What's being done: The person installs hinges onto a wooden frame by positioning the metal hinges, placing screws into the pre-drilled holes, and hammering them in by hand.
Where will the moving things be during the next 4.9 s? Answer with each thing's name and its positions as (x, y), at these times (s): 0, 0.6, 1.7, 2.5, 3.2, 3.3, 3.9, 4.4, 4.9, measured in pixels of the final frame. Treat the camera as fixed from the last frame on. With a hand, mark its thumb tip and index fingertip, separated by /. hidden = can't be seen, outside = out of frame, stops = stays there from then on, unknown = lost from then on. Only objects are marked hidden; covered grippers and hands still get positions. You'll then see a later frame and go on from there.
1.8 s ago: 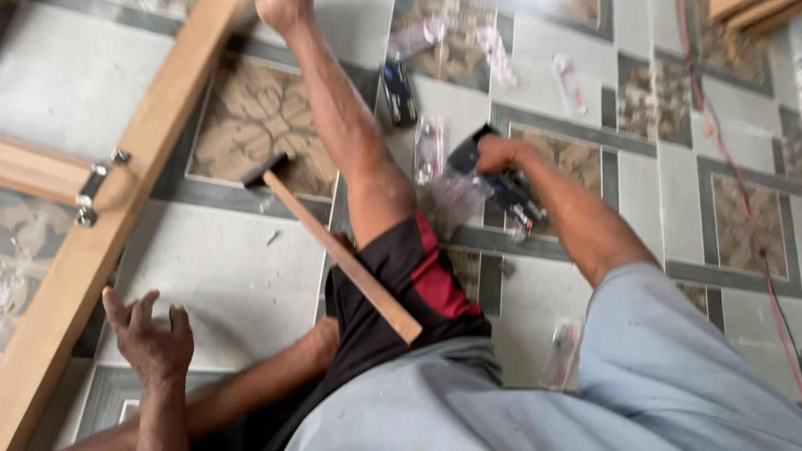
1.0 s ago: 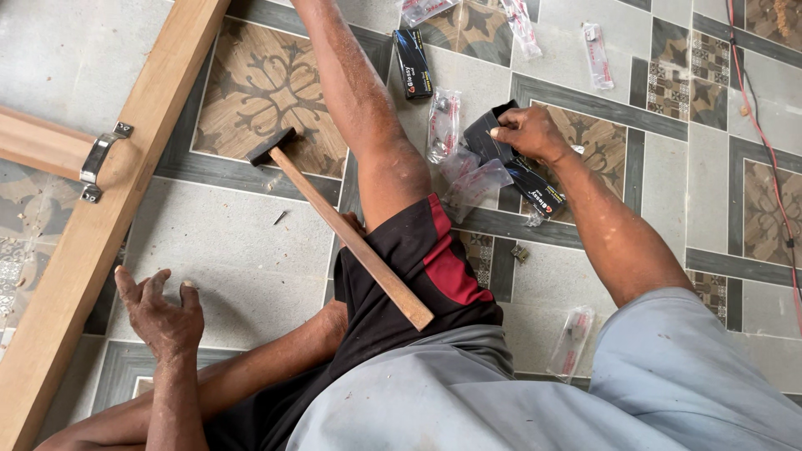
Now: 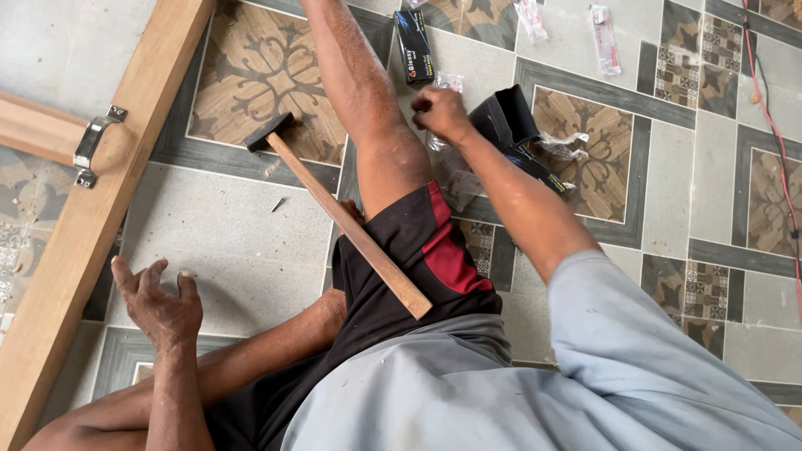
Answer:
wooden-handled hammer: (335, 212) (335, 212) (335, 212) (322, 204) (235, 137) (223, 101) (162, 126) (148, 122) (162, 126)
small screw: hidden hidden (270, 227) (75, 116) (88, 89) (90, 90) (100, 96) (90, 96) hidden
left hand: (186, 279)/(166, 272) (172, 284)/(157, 277) (265, 233)/(242, 208) (65, 102)/(37, 70) (82, 97)/(57, 62) (68, 84)/(44, 45) (88, 101)/(31, 54) (86, 105)/(19, 53) (150, 131)/(25, 72)
right hand: (415, 117)/(415, 105) (420, 104)/(415, 107) (294, 220)/(285, 213) (310, 237)/(301, 175) (269, 197)/(250, 134) (264, 204)/(258, 141) (254, 184)/(210, 132) (249, 184)/(211, 127) (242, 147)/(212, 92)

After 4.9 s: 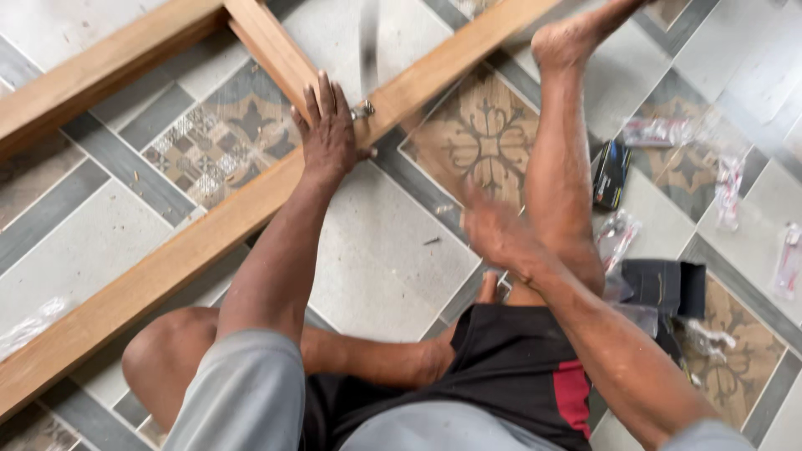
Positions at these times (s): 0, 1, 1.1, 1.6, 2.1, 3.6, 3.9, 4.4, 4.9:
wooden-handled hammer: (432, 163) (477, 136) (415, 166) (420, 162) (411, 162) (484, 217) (484, 217) (484, 217) (445, 211)
small screw: hidden hidden hidden hidden hidden hidden hidden (446, 273) (373, 260)
left hand: (377, 147)/(332, 74) (373, 142)/(328, 68) (371, 135)/(324, 61) (372, 136)/(321, 62) (367, 139)/(316, 67) (367, 250)/(362, 232) (418, 262)/(416, 242) (441, 277)/(434, 252) (373, 264)/(362, 245)
right hand: (465, 200)/(476, 153) (459, 192)/(476, 174) (447, 238)/(464, 207) (451, 225)/(468, 210) (440, 229)/(454, 217) (591, 159)/(589, 158) (640, 173)/(637, 175) (449, 281)/(449, 258) (462, 267)/(464, 255)

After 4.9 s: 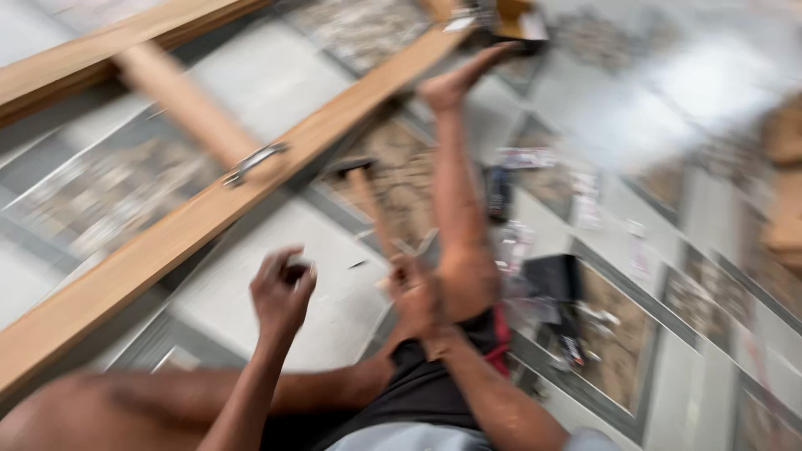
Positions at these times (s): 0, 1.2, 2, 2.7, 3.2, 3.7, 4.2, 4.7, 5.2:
wooden-handled hammer: (377, 222) (374, 198) (315, 187) (323, 186) (330, 183) (352, 165) (370, 147) (371, 130) (353, 146)
small screw: (309, 267) (257, 158) (250, 162) hidden hidden hidden hidden hidden hidden
left hand: (310, 270)/(299, 253) (242, 162)/(240, 132) (244, 163)/(211, 123) (262, 204)/(192, 167) (256, 202)/(188, 164) (255, 197)/(189, 161) (252, 193)/(181, 152) (251, 192)/(182, 151) (255, 195)/(187, 155)
right hand: (393, 272)/(395, 260) (396, 276)/(400, 224) (359, 262)/(347, 215) (364, 231)/(373, 217) (355, 235)/(361, 215) (345, 212)/(354, 203) (358, 194)/(365, 196) (347, 205)/(358, 201) (353, 215)/(366, 204)

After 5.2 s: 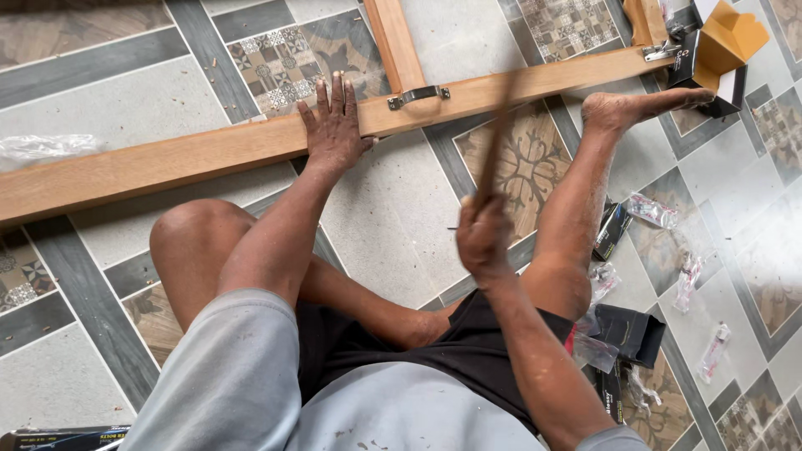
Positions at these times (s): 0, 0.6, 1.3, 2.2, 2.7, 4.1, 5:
wooden-handled hammer: (497, 144) (448, 200) (572, 433) hidden hidden hidden outside
wooden frame: (397, 48) (397, 48) (397, 48) (397, 48) (456, 55) (432, 84) (303, 200)
left hand: (377, 145)/(346, 85) (385, 154)/(353, 87) (465, 187)/(473, 125) (319, 160)/(294, 101) (270, 136)/(232, 77) (315, 173)/(323, 115) (334, 208)/(338, 144)
right hand: (469, 201)/(481, 198) (450, 240)/(464, 230) outside (507, 197)/(533, 189) (656, 116)/(713, 139) (518, 392)/(522, 387) (545, 319)/(571, 318)

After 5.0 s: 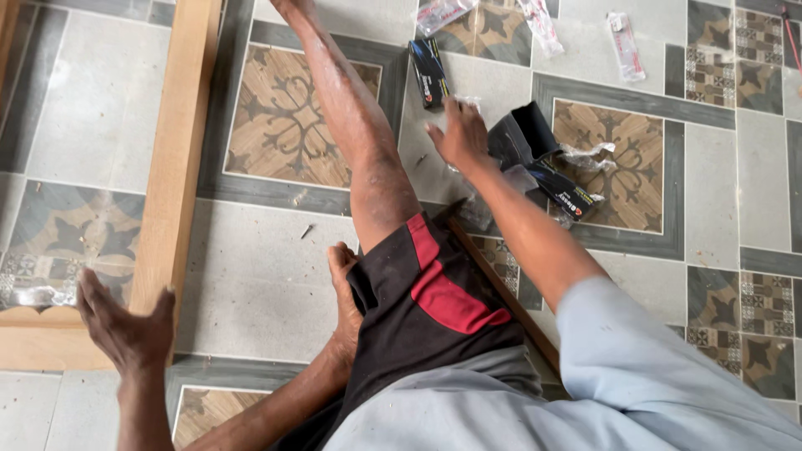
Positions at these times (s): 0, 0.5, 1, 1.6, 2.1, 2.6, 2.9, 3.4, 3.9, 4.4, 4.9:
small black printed carton: (429, 73) (338, 39) (234, 315) (277, 327) (289, 312) (287, 342) (293, 336) (258, 349) outside stops
clear plastic bag with red print: hidden hidden hidden hidden hidden (295, 302) (304, 299) (294, 233) (264, 268) (204, 324) (63, 416)
metal tower bolt: hidden hidden hidden hidden hidden hidden hidden (286, 240) (252, 281) (213, 333) (291, 259)
left hand: (171, 293)/(82, 274) (221, 278)/(195, 255) (255, 325)/(225, 304) (273, 340)/(240, 308) (282, 331)/(248, 299) (276, 369)/(294, 324) (276, 345)/(297, 332) (238, 371)/(238, 359) (225, 302)/(253, 287) (133, 348)/(151, 309) (43, 412)/(51, 402)
right hand: (429, 128)/(444, 101) (338, 135)/(338, 112) (258, 300)/(248, 281) (271, 323)/(261, 310) (288, 304)/(278, 308) (299, 311)/(273, 325) (266, 319)/(234, 307) (304, 233)/(304, 224) (282, 288)/(273, 278) (261, 311)/(259, 304) (302, 246)/(304, 241)

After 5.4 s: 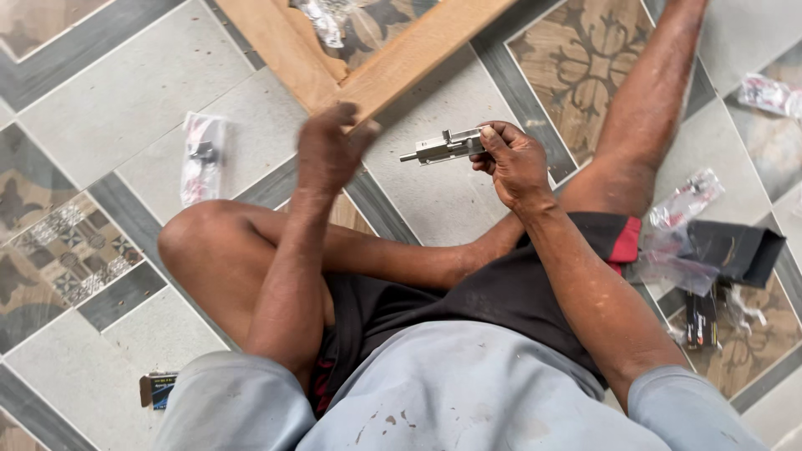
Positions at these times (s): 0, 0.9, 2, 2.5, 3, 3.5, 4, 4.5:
metal tower bolt: (449, 147) (331, 104) stops
left hand: (370, 127)/(356, 110) (308, 131)/(306, 141) (311, 130)/(313, 145) (312, 129)/(314, 145) (313, 128)/(315, 145) (313, 127)/(314, 145) (314, 128)/(314, 147) (301, 135)/(293, 139)
right hand: (485, 129)/(475, 130) (354, 101)/(347, 82) (351, 94)/(352, 72) (351, 95)/(352, 74) (353, 95)/(354, 74) (353, 96)/(355, 74) (353, 96)/(355, 75) (371, 93)/(379, 57)

